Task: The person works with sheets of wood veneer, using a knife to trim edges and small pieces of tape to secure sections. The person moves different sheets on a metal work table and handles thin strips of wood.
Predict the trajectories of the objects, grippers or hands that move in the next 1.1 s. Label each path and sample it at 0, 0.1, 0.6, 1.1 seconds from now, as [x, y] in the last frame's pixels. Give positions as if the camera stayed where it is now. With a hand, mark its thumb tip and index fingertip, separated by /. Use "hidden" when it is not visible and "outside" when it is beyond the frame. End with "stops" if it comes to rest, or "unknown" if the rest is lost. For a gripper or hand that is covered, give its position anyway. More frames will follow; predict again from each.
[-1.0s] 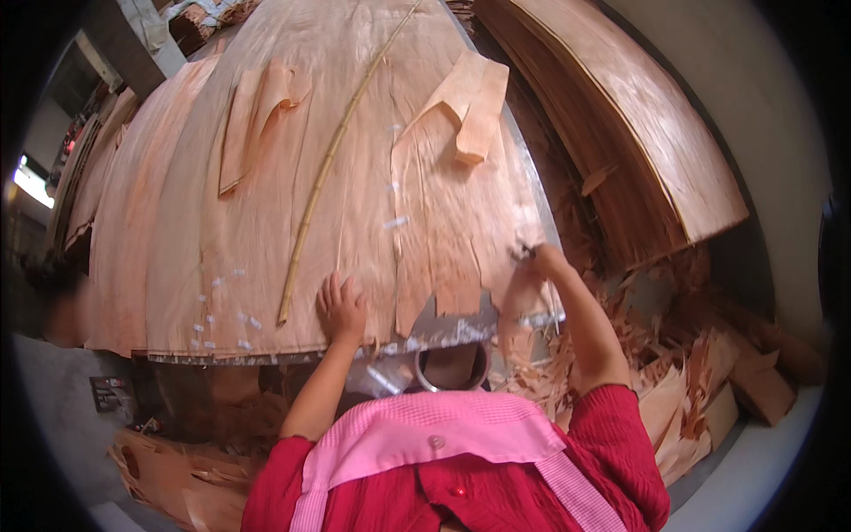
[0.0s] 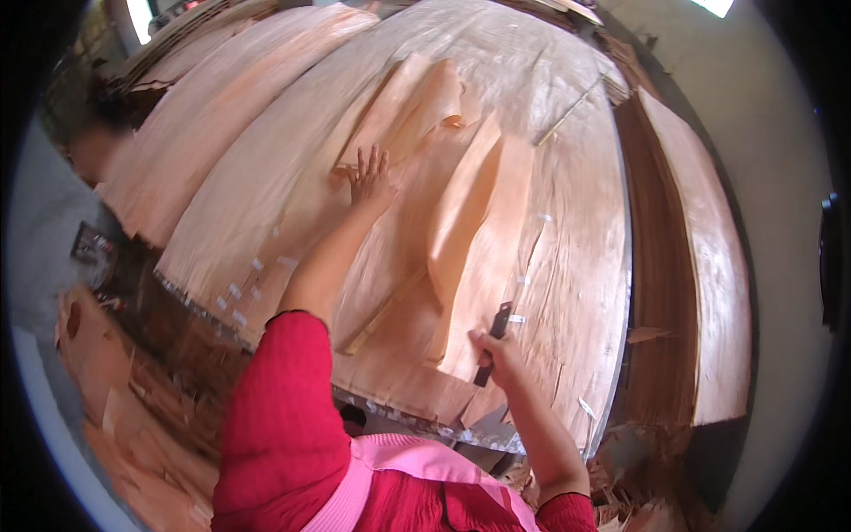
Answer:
black utility knife: [493, 343] [459, 346] [479, 275] [540, 326]
narrow pale veneer strip: [479, 246] [429, 251] [273, 216] [273, 216]
wide curled orange veneer piece: [403, 117] [384, 111] [416, 172] [455, 250]
left hand: [381, 175]/[370, 154] [367, 149]/[357, 141] [403, 263]/[414, 236] [447, 303]/[423, 276]
right hand: [467, 333]/[482, 340] [433, 333]/[450, 340] [476, 245]/[464, 244] [519, 334]/[531, 306]

